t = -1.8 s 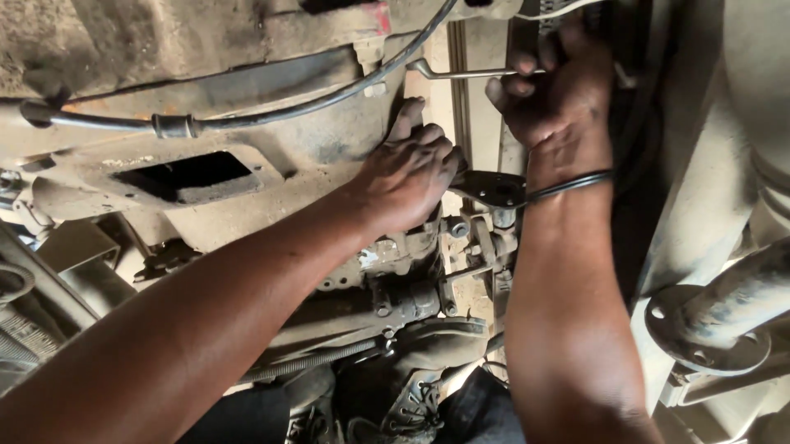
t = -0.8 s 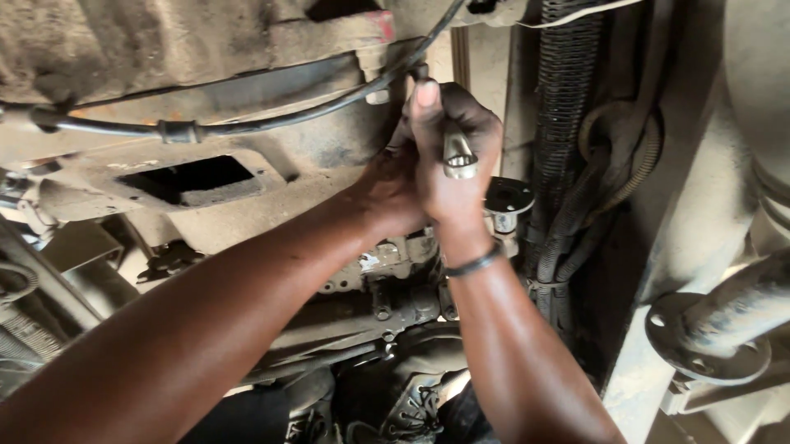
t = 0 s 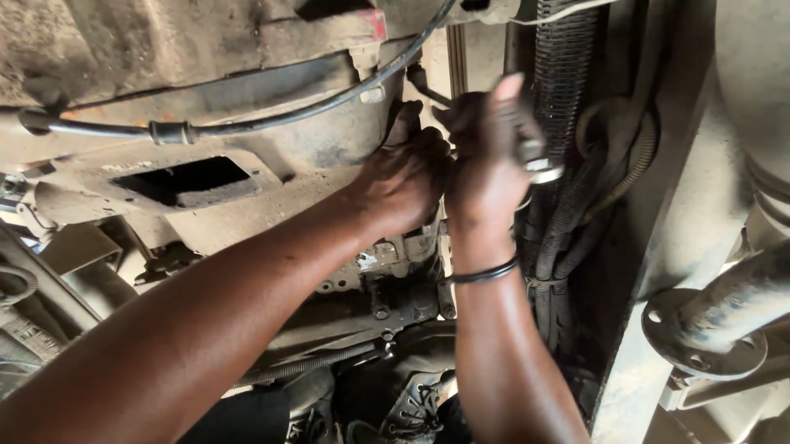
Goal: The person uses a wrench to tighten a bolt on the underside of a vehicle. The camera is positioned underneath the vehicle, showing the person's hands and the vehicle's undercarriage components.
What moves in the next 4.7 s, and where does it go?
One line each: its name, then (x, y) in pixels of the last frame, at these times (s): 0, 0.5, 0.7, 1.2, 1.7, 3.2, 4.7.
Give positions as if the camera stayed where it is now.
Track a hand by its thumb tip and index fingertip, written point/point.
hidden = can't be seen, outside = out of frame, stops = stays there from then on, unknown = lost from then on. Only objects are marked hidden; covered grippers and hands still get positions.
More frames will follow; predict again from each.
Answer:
silver offset ring wrench: (481, 121) (437, 127) (500, 109) (508, 122) (437, 127) (504, 101) (518, 84)
left hand: (441, 171)/(446, 158) (453, 181)/(456, 143) (437, 177)/(439, 166) (449, 178)/(450, 160) (451, 175)/(457, 156) (432, 186)/(425, 186) (610, 57)/(592, 59)
right hand: (512, 87)/(465, 125) (400, 106)/(411, 132) (506, 58)/(483, 87) (592, 77)/(533, 126) (397, 108)/(403, 119) (518, 43)/(491, 98) (486, 170)/(499, 172)

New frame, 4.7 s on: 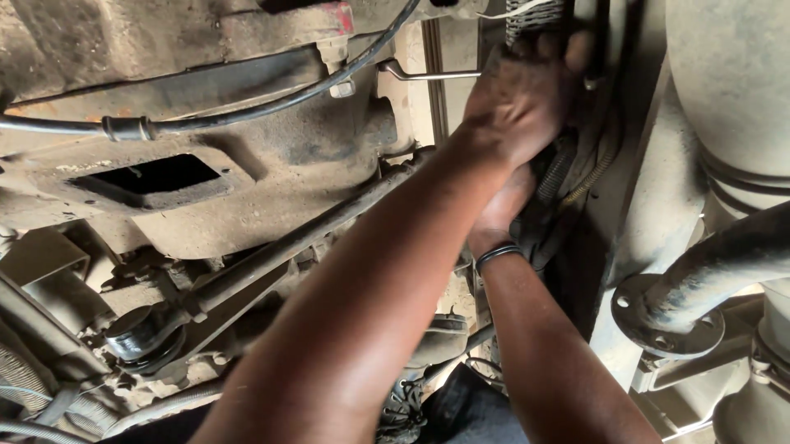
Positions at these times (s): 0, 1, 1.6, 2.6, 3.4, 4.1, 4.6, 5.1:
silver offset ring wrench: (484, 75) (493, 96) (363, 133) (401, 136) (417, 120) (484, 67) (476, 85) (476, 88)
left hand: (570, 47)/(555, 49) (549, 123)/(559, 100) (377, 113)/(384, 104) (416, 115)/(424, 118) (444, 92)/(433, 115) (519, 55)/(514, 70) (522, 89)/(505, 99) (513, 76)/(501, 80)
right hand: (460, 163)/(472, 165) (463, 151)/(479, 146) (484, 146)/(491, 142) (485, 147)/(492, 139) (484, 145)/(492, 138) (466, 151)/(483, 150) (466, 147)/(484, 142) (466, 145)/(487, 141)

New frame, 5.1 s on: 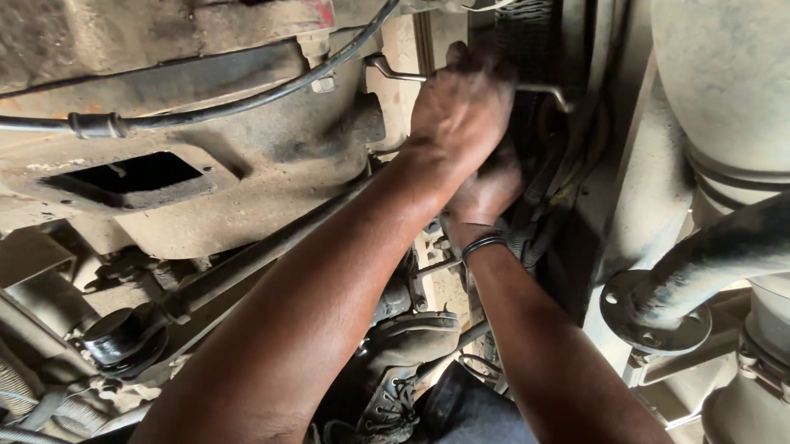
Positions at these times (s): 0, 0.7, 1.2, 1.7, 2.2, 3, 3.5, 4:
silver offset ring wrench: (469, 81) (465, 94) (351, 130) (384, 134) (358, 126) (426, 110) (401, 114) (405, 112)
left hand: (507, 69)/(495, 74) (464, 103)/(471, 75) (379, 104)/(386, 107) (404, 116)/(395, 140) (377, 110)/(390, 116) (446, 109)/(444, 115) (414, 88)/(417, 110) (443, 76)/(430, 91)
right hand: (459, 141)/(481, 137) (460, 139)/(479, 132) (477, 140)/(490, 133) (475, 141)/(485, 135) (476, 138)/(488, 132) (469, 140)/(484, 136) (479, 138)/(490, 131) (478, 140)/(486, 136)

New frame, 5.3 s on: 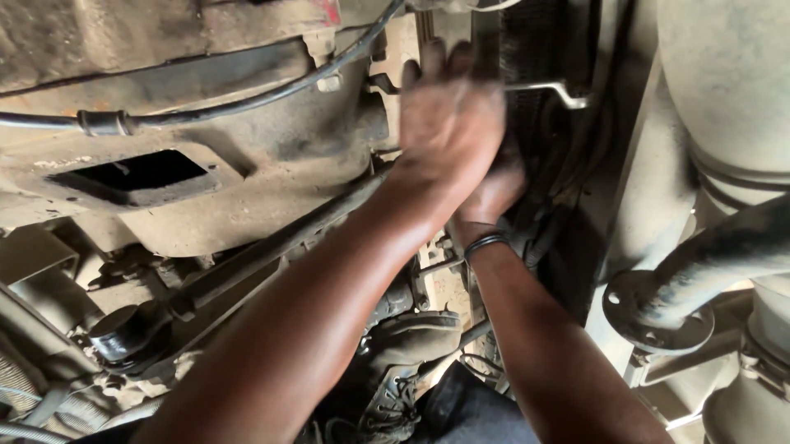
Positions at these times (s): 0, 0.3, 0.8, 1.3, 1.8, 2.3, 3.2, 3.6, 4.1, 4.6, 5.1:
silver offset ring wrench: (479, 89) (401, 112) (373, 132) (407, 117) (411, 116) (452, 99) (482, 81) (482, 70) (473, 97) (355, 135) (365, 129)
left hand: (481, 92)/(474, 98) (404, 98)/(408, 79) (389, 108)/(396, 103) (420, 105)/(423, 112) (437, 102)/(424, 100) (492, 93)/(468, 106) (521, 88)/(509, 108) (518, 81)/(506, 98) (479, 91)/(478, 88) (377, 113)/(380, 109) (383, 103)/(389, 100)

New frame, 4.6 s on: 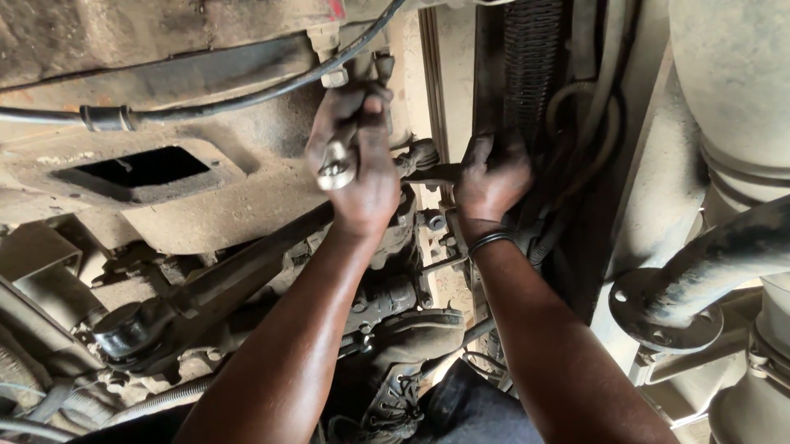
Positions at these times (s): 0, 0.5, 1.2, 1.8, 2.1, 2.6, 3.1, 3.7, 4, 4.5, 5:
silver offset ring wrench: (351, 131) (361, 124) (410, 112) (481, 76) (487, 54) (488, 75) (462, 102) (410, 125) (401, 102) (406, 107) (452, 90)
left hand: (373, 108)/(376, 104) (380, 97)/(386, 94) (438, 96)/(426, 97) (536, 78)/(513, 81) (539, 48)/(537, 59) (528, 82)/(521, 101) (474, 92)/(463, 90) (416, 104)/(417, 104) (409, 88)/(422, 86) (434, 71)/(426, 98) (483, 78)/(464, 89)
right hand: (486, 137)/(496, 132) (485, 138)/(496, 131) (490, 137)/(497, 132) (475, 138)/(489, 142) (470, 145)/(478, 148) (465, 144)/(480, 149) (482, 136)/(493, 125) (489, 134)/(500, 129) stops

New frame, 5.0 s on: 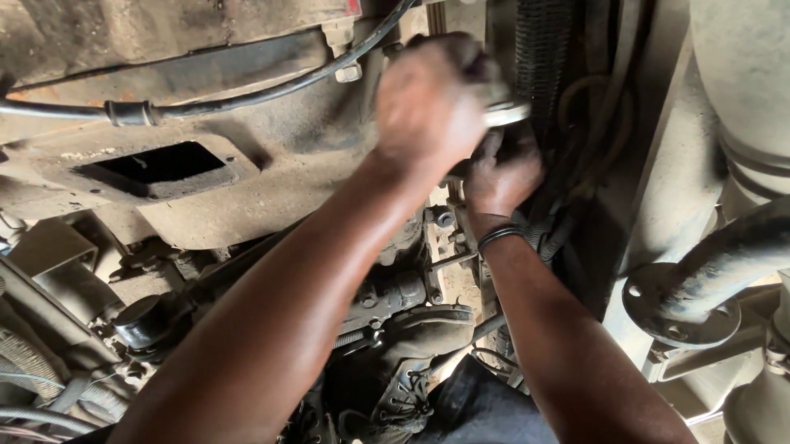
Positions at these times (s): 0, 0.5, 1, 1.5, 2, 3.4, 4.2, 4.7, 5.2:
silver offset ring wrench: (457, 84) (500, 60) (505, 58) (372, 134) (400, 116) (493, 53) (497, 75) (375, 109) (378, 104)
left hand: (489, 71)/(470, 83) (535, 51)/(520, 58) (504, 58)/(492, 64) (390, 87)/(402, 101) (408, 83)/(406, 81) (549, 23)/(526, 61) (519, 85)/(495, 99) (405, 67)/(409, 78) (403, 70)/(410, 66)
right hand: (491, 128)/(507, 123) (482, 136)/(492, 137) (491, 126)/(506, 124) (494, 131)/(503, 126) (493, 129)/(503, 125) (478, 128)/(493, 136) (482, 131)/(493, 131) (494, 129)/(504, 124) (496, 130)/(503, 126)

